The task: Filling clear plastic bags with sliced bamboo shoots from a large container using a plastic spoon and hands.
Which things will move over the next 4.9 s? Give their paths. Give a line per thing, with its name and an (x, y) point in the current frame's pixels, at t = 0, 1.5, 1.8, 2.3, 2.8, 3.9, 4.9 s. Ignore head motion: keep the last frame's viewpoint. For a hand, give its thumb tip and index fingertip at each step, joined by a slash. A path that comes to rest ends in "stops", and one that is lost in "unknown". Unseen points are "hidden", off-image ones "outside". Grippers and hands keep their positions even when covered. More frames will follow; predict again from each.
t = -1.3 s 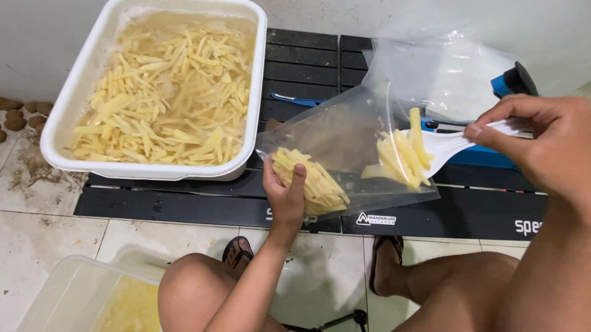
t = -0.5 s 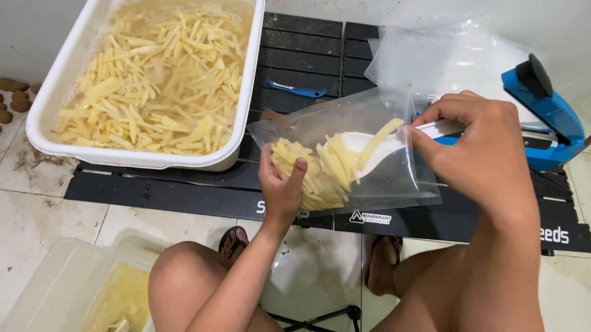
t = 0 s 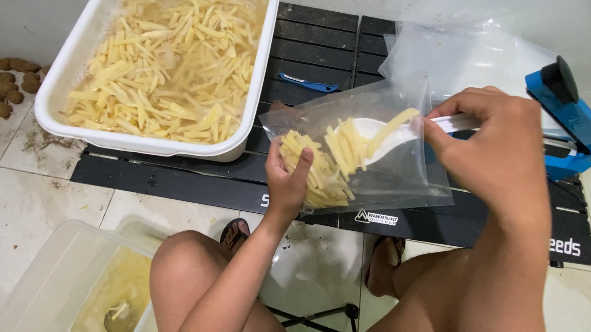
white plastic rice paddle: (404, 133) (398, 157) (389, 149) (397, 150) (405, 153) (413, 149) (414, 152)
left hand: (308, 150)/(300, 135) (313, 148)/(296, 135) (316, 151)/(299, 138) (321, 175)/(305, 128) (324, 175)/(320, 149) (331, 179)/(322, 153) (318, 172)/(312, 149)
right hand: (427, 129)/(440, 116) (421, 147)/(438, 131) (405, 140)/(424, 128) (421, 143)/(439, 129) (431, 140)/(445, 132) (434, 137)/(448, 135) (439, 155)/(446, 145)

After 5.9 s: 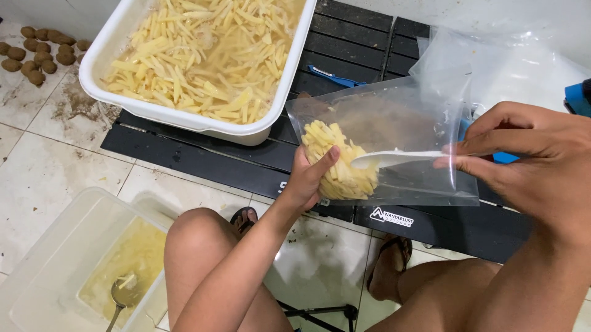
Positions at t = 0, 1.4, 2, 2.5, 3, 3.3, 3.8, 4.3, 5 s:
white plastic rice paddle: (420, 156) (441, 152) (444, 156) (431, 161) (542, 116) (564, 98) outside outside outside
clear plastic bag of yellow slices: (383, 143) (399, 144) (397, 147) (395, 149) (388, 164) (373, 213) (336, 129) (356, 132) (361, 140)
left hand: (335, 152)/(337, 139) (345, 175)/(345, 141) (351, 179)/(350, 145) (348, 175)/(342, 145) (305, 167)/(353, 156) (306, 181)/(349, 164) (272, 164)/(329, 130) (284, 162)/(335, 141) (284, 150)/(329, 145)
right hand: (443, 158)/(456, 151) (485, 159)/(497, 152) (484, 162)/(493, 151) (463, 160)/(467, 143) (583, 120)/(572, 121) outside/(587, 129) outside outside/(584, 106) outside

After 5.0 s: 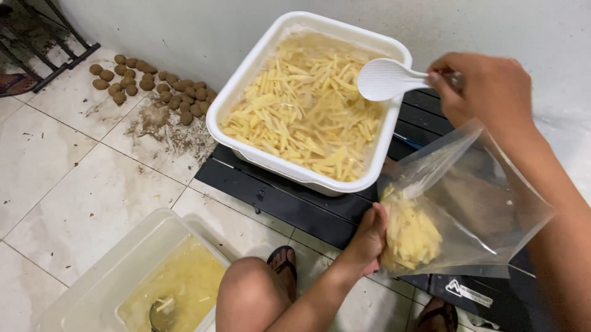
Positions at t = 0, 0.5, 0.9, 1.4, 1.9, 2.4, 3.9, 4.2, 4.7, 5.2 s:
white plastic rice paddle: (408, 80) (372, 49) (351, 89) (347, 103) (356, 100) (349, 123) (349, 98) (338, 98) (330, 95) (336, 90)
left hand: (376, 206)/(409, 204) (373, 194)/(415, 203) (390, 201)/(422, 208) (390, 200)/(417, 209) (392, 203)/(422, 206) (395, 201)/(420, 204) (400, 201)/(419, 202) (397, 204)/(417, 202) (395, 204)/(412, 198) (394, 203)/(411, 196)
right hand: (439, 72)/(438, 69) (391, 30)/(395, 37) (369, 78)/(369, 73) (363, 93)/(361, 91) (375, 78)/(372, 86) (365, 118)/(361, 116) (364, 87)/(366, 89) (353, 87)/(354, 90) (344, 91)/(344, 89) (352, 85)/(353, 82)

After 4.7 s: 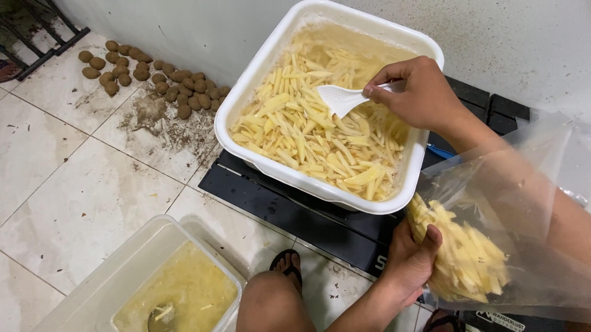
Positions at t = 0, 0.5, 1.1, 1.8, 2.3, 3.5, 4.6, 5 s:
white plastic rice paddle: (356, 97) (362, 91) (384, 97) (390, 103) (385, 104) (399, 130) (392, 153) (385, 148)
right hand: (372, 94)/(372, 91) (381, 87)/(382, 83) (406, 92)/(404, 87) (410, 98)/(411, 92) (403, 99)/(405, 94) (418, 123)/(411, 116) (407, 145)/(401, 142) (403, 140)/(395, 138)

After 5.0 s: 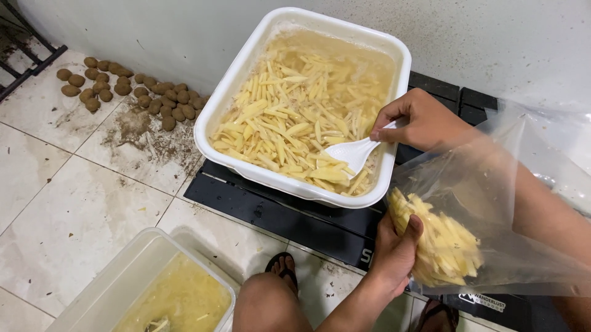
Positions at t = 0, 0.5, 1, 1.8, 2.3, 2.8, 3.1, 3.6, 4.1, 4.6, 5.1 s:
white plastic rice paddle: (364, 148) (362, 149) (366, 151) (366, 139) (367, 149) (374, 138) (384, 135) (530, 107) outside (578, 260) (539, 263)
clear plastic bag of yellow slices: (469, 214) (470, 213) (469, 214) (468, 212) (468, 212) (466, 214) (465, 218) (479, 212) (465, 224) (478, 229) (480, 232)
left hand: (415, 219)/(422, 200) (416, 219)/(424, 201) (416, 220)/(423, 203) (415, 219)/(423, 204) (417, 220)/(425, 206) (415, 218)/(422, 204) (414, 224)/(420, 208) (419, 225)/(407, 202) (430, 239)/(407, 204) (438, 242)/(420, 205) (440, 242)/(426, 205)
right hand: (380, 139)/(372, 137) (376, 142)/(374, 138) (379, 146)/(377, 140) (380, 132)/(377, 131) (379, 141)/(381, 139) (387, 132)/(384, 126) (399, 129)/(392, 121) (564, 106)/(563, 112) outside outside (578, 288)/(581, 250)

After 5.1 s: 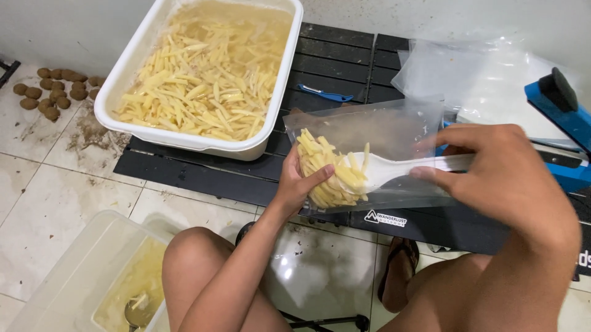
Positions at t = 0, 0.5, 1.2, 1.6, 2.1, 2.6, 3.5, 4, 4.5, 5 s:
white plastic rice paddle: (399, 168) (386, 138) (405, 139) (407, 134) (411, 129) (419, 126) (427, 163) (428, 170) (427, 171) (432, 170)
clear plastic bag of yellow slices: (368, 157) (361, 140) (360, 140) (360, 139) (362, 139) (364, 139) (372, 155) (380, 166) (377, 165) (375, 163)
left hand: (330, 171)/(323, 143) (322, 163)/(314, 140) (320, 163)/(311, 139) (319, 161)/(311, 139) (317, 161)/(310, 138) (319, 164)/(309, 138) (321, 184)/(334, 151) (330, 187)/(333, 155) (331, 188)/(335, 155) (329, 187)/(334, 150)
right hand: (426, 181)/(430, 149) (412, 129)/(413, 127) (425, 125)/(426, 116) (426, 119)/(428, 110) (432, 117)/(431, 111) (438, 115)/(438, 107) (450, 167)/(446, 150) (450, 175)/(446, 167) (448, 181)/(440, 168) (452, 174)/(446, 160)

